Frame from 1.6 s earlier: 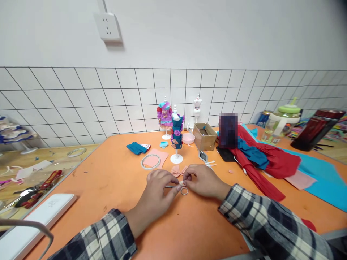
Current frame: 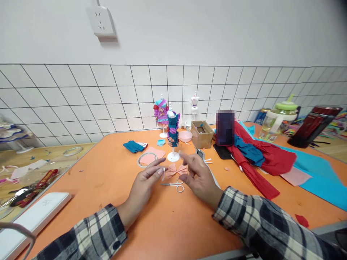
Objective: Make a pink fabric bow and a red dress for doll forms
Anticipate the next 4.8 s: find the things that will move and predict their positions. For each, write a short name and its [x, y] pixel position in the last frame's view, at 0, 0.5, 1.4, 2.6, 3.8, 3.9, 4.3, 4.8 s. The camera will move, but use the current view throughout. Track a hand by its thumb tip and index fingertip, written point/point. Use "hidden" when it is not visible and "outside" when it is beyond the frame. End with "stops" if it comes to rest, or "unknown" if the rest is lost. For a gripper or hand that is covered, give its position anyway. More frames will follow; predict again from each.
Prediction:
white tape strip: [164, 171] [180, 168] [209, 168] [212, 169] stops
left hand: [164, 173]/[170, 169] [175, 188]/[177, 165] [167, 181]/[165, 158] [162, 171]/[162, 181] [154, 170]/[159, 179] [154, 171]/[158, 179] [154, 172]/[158, 181] [165, 176]/[167, 179]
right hand: [180, 174]/[179, 158] [182, 167]/[186, 148] [207, 164]/[209, 148] [175, 177]/[161, 172] [171, 189]/[157, 169] [171, 190]/[158, 167] [170, 179]/[168, 156] [168, 186]/[161, 167]

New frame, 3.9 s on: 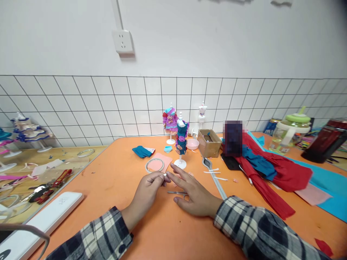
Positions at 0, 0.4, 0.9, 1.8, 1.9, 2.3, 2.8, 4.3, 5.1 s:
left hand: [164, 176]/[168, 185] [164, 178]/[167, 187] [174, 182]/[176, 186] [179, 186]/[181, 194] [179, 186]/[184, 194] [180, 186]/[186, 199] [166, 171]/[174, 173] [175, 180]/[178, 178] [178, 192]/[174, 187]
right hand: [179, 197]/[168, 172] [179, 186]/[178, 162] [177, 192]/[170, 173] [179, 190]/[183, 158] [178, 190]/[180, 161] [183, 186]/[177, 171] [213, 137]/[215, 127] [179, 178]/[173, 168] [176, 196]/[176, 195]

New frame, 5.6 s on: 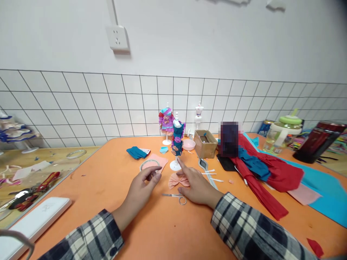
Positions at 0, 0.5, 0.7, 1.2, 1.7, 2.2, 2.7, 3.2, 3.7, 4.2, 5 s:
pink fabric bow: [178, 181] [177, 193] [185, 196] [181, 203] [168, 190] [171, 185] [170, 188] [169, 184] [167, 185] [168, 184] [169, 191]
left hand: [160, 173]/[162, 169] [165, 178]/[169, 174] [171, 188]/[169, 179] [172, 189]/[175, 185] [175, 188]/[172, 191] [172, 187]/[167, 170] [171, 186]/[167, 170] [169, 183]/[163, 170] [169, 182]/[161, 168] [168, 183]/[161, 167] [171, 189]/[164, 168]
right hand: [182, 186]/[178, 158] [180, 184]/[173, 164] [184, 181]/[176, 161] [183, 188]/[180, 161] [176, 186]/[187, 156] [174, 186]/[184, 158] [176, 187]/[178, 161] [183, 186]/[170, 183] [181, 188]/[169, 185] [181, 187]/[169, 184] [180, 188]/[171, 189]

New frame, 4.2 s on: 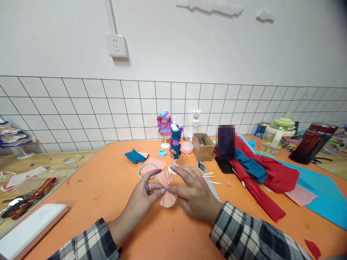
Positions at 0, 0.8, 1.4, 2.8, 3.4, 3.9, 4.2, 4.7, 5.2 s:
pink fabric bow: [166, 188] [168, 195] [167, 199] [169, 193] [170, 188] [164, 183] [164, 183] [169, 182] [169, 183]
left hand: [167, 188]/[160, 172] [169, 194]/[163, 173] [168, 198]/[165, 176] [170, 189]/[169, 193] [167, 188]/[166, 192] [161, 180]/[160, 185] [160, 179]/[159, 186] [168, 189]/[166, 172] [174, 194]/[169, 178]
right hand: [180, 192]/[167, 188] [178, 193]/[170, 194] [184, 190]/[172, 189] [173, 196]/[174, 191] [172, 195]/[174, 185] [180, 180]/[179, 177] [185, 176]/[183, 174] [172, 187]/[174, 187] [175, 186]/[171, 182]

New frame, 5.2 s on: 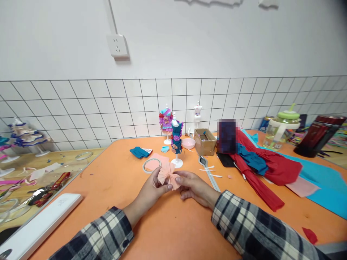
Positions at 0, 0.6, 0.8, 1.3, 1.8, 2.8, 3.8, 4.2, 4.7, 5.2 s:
pink fabric bow: [170, 176] [176, 170] [181, 172] [191, 179] [188, 179] [173, 134] stops
doll form with teal dress: [176, 139] [176, 139] [176, 139] [173, 141] [171, 148] [170, 139] [171, 141] stops
left hand: [174, 185]/[170, 171] [162, 172]/[161, 164] [170, 163]/[168, 154] [179, 158]/[178, 160] [177, 162]/[174, 167] [169, 133]/[160, 117] [168, 135]/[163, 119] [171, 133]/[164, 120] [171, 132]/[164, 120] [171, 135]/[163, 119]
right hand: [176, 178]/[172, 175] [182, 171]/[181, 172] [188, 170]/[189, 172] [194, 161]/[192, 164] [188, 174]/[187, 166] [177, 133]/[184, 127] [174, 137]/[181, 123] [174, 138]/[181, 122] [175, 136]/[177, 125] [179, 132]/[181, 134]

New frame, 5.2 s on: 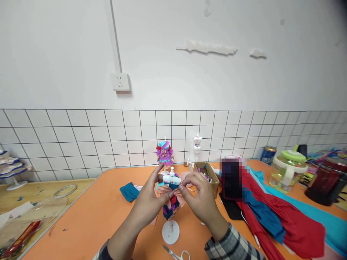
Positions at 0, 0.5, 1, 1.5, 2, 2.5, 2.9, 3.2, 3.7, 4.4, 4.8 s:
pink fabric bow: [173, 191] [168, 189] [171, 191] [167, 188] [172, 190] [175, 192] [172, 197] [175, 194] [177, 196] [175, 193] [168, 186]
doll form with teal dress: [171, 200] [168, 199] [171, 200] [168, 200] [173, 200] [173, 200] [170, 204] [173, 201] [174, 203] [179, 190] [177, 190]
left hand: [171, 189]/[163, 164] [168, 186]/[158, 164] [169, 189]/[160, 163] [166, 185]/[155, 162] [173, 187]/[163, 164] [173, 191]/[161, 163] [171, 193]/[163, 167] [170, 195]/[164, 173] [172, 195]/[164, 169] [177, 235]/[184, 237] [180, 242]/[185, 228]
right hand: [181, 185]/[183, 189] [178, 189]/[180, 187] [183, 187]/[179, 181] [176, 197]/[179, 195] [180, 187]/[182, 188] [193, 203]/[194, 204] [173, 230]/[169, 220] [172, 223]/[169, 223] [173, 221]/[171, 222] [182, 218]/[181, 215] [183, 218]/[181, 218]

